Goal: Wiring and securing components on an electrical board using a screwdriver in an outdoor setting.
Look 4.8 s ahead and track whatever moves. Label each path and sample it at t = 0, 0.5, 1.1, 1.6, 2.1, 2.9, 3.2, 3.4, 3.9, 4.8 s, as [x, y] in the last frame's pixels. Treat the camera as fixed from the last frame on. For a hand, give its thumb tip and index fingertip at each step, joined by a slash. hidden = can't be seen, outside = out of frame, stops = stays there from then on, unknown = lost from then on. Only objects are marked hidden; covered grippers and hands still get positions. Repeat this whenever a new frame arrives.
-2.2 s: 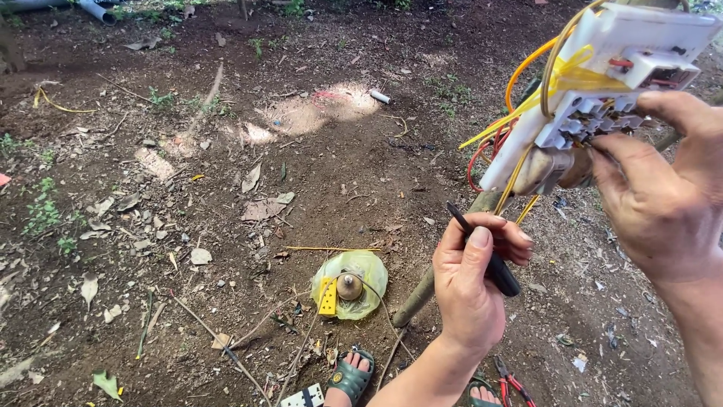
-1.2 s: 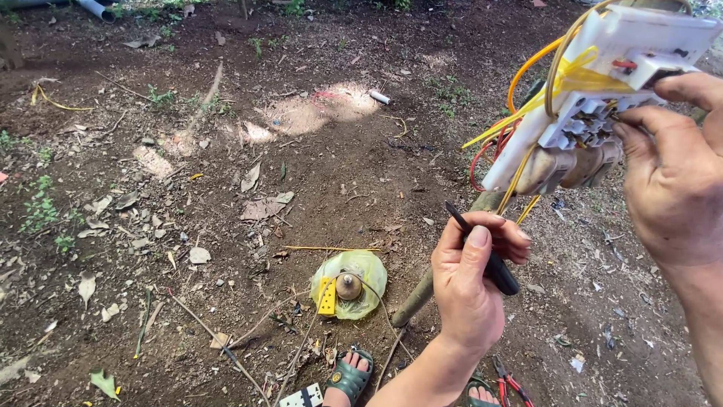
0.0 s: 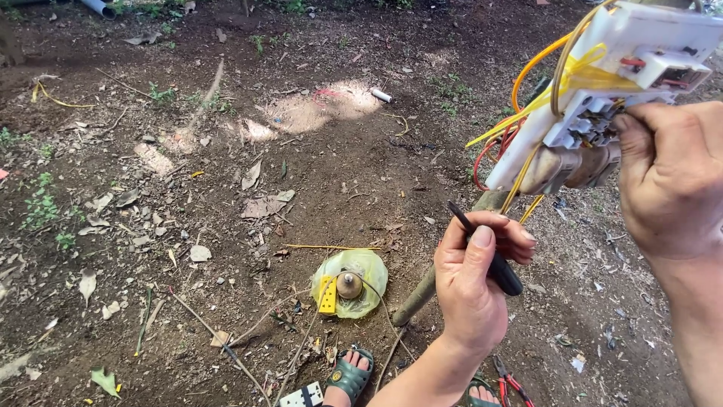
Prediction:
right hand: [628, 113]/[637, 105] [628, 116]/[630, 112] [633, 106]/[639, 105] [625, 110]/[640, 122] [635, 129]/[644, 119] [637, 117]/[642, 112] [629, 120]/[633, 113] [632, 119]/[634, 111] [629, 115]/[638, 113] [623, 118]/[636, 113]

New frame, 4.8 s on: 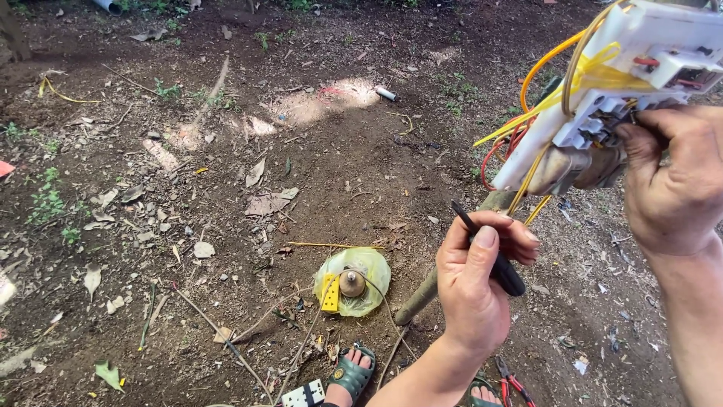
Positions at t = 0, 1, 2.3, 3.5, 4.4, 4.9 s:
black-handled screwdriver: [490, 251] [495, 254] [489, 250] [498, 257] [685, 292] [722, 197]
left hand: [490, 231]/[503, 226] [493, 234]/[507, 227] [488, 231]/[503, 223] [493, 233]/[510, 226] [597, 293]/[589, 248] [507, 285]/[512, 265]
right hand: [633, 118]/[646, 113] [634, 106]/[648, 132] [636, 125]/[657, 108] [653, 127]/[673, 107] [701, 323]/[717, 294] outside

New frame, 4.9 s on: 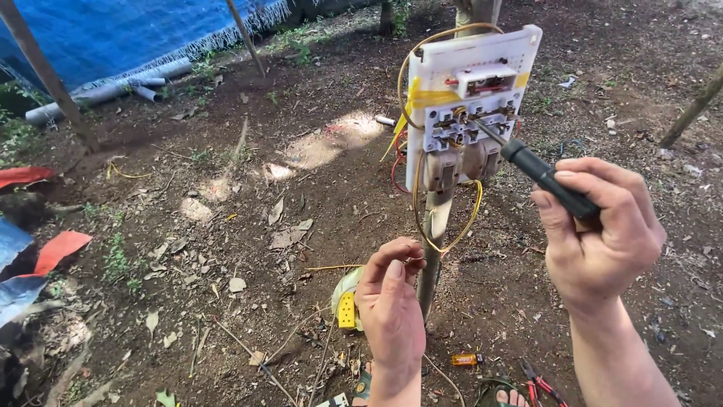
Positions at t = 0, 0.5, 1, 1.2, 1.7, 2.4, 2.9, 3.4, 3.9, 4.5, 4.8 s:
black-handled screwdriver: [533, 168] [520, 168] [511, 167] [516, 152] [518, 150] [513, 137] [512, 139] [510, 137] [516, 135] [549, 120] [556, 126]
left hand: [396, 265]/[401, 249] [392, 266]/[400, 256] [396, 268]/[403, 262] [394, 276]/[404, 270] [336, 356]/[357, 350] outside outside outside [259, 363]/[253, 356] [317, 287]/[316, 279] [342, 280]/[338, 272]
right hand: [540, 189]/[567, 178] [524, 191]/[553, 179] [513, 183]/[513, 175] [522, 164]/[542, 151] [537, 168]/[548, 141] [512, 164]/[527, 140] [525, 133]/[534, 136] [525, 126]/[543, 130] [553, 139]/[560, 147] [545, 131]/[569, 125] [558, 140]/[576, 136]

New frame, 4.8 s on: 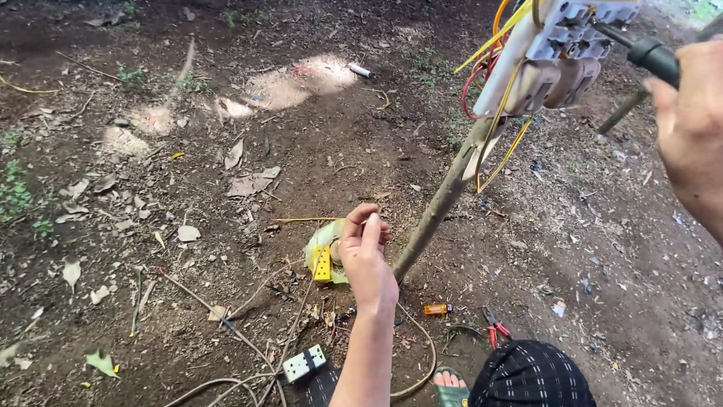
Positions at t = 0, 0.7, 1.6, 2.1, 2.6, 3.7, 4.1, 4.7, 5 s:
black-handled screwdriver: [654, 59] hidden [643, 55] [642, 53] [643, 47] [649, 53] [631, 53] [581, 205] [567, 249]
left hand: [378, 218]/[375, 208] [370, 219]/[369, 211] [368, 220]/[367, 211] [370, 218]/[369, 211] [371, 218]/[371, 211] [376, 217]/[376, 210] [378, 217]/[379, 211] [399, 209]/[398, 200] [435, 196]/[427, 185]

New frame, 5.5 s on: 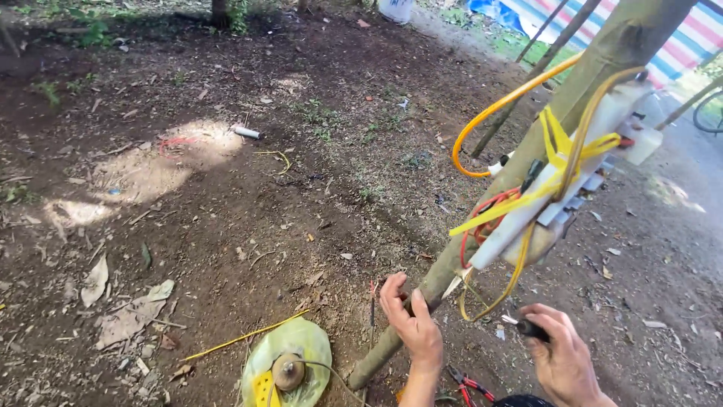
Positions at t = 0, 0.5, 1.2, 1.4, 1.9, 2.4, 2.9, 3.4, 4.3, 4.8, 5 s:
black-handled screwdriver: [531, 329] [610, 314] [513, 369] [517, 373] [509, 371] [479, 361] [468, 361] [419, 375] [454, 334] [459, 329] [459, 329]
left hand: [413, 292]/[404, 277] [419, 299]/[418, 285] [368, 326]/[366, 314] [356, 359]/[352, 345] outside [296, 395]/[298, 387] [303, 385]/[307, 381] [315, 374]/[315, 376] [579, 251]/[605, 246] [563, 207]/[592, 199] [581, 205]/[603, 200]
right hand: [530, 339]/[534, 316] [606, 325]/[616, 303] [514, 378]/[510, 356] [516, 382]/[511, 362] [511, 379]/[501, 361] [484, 371]/[476, 354] [470, 368]/[464, 353] [419, 377]/[411, 364] [456, 341]/[447, 328] [462, 336]/[452, 324] [463, 337]/[453, 324]

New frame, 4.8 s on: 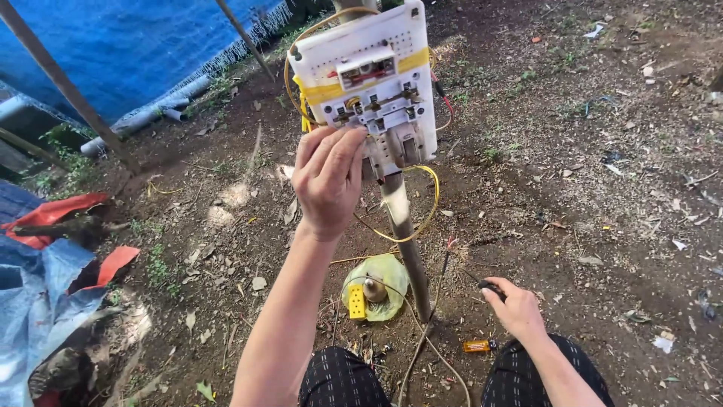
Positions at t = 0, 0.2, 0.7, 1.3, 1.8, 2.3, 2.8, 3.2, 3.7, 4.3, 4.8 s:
black-handled screwdriver: [488, 286] [488, 286] [488, 286] [481, 284] [480, 285] [480, 285] [480, 284] [483, 283] [500, 254] [404, 129] [410, 129]
left hand: [367, 140]/[361, 132] [367, 138]/[367, 132] [369, 137]/[366, 135] [356, 136]/[379, 125] [372, 134]/[399, 115] [361, 137]/[375, 127] [356, 138]/[382, 126] [375, 141]/[405, 126] [363, 131]/[385, 114] [364, 126]/[363, 99] [367, 131]/[334, 111]
right hand: [486, 292]/[486, 281] [487, 293]/[486, 281] [488, 292]/[487, 281] [481, 295]/[480, 284] [477, 293]/[477, 281] [478, 293]/[478, 282] [479, 295]/[478, 284] [482, 291]/[480, 280] [461, 239]/[465, 232] [375, 124]/[386, 141] [381, 129]/[378, 140]

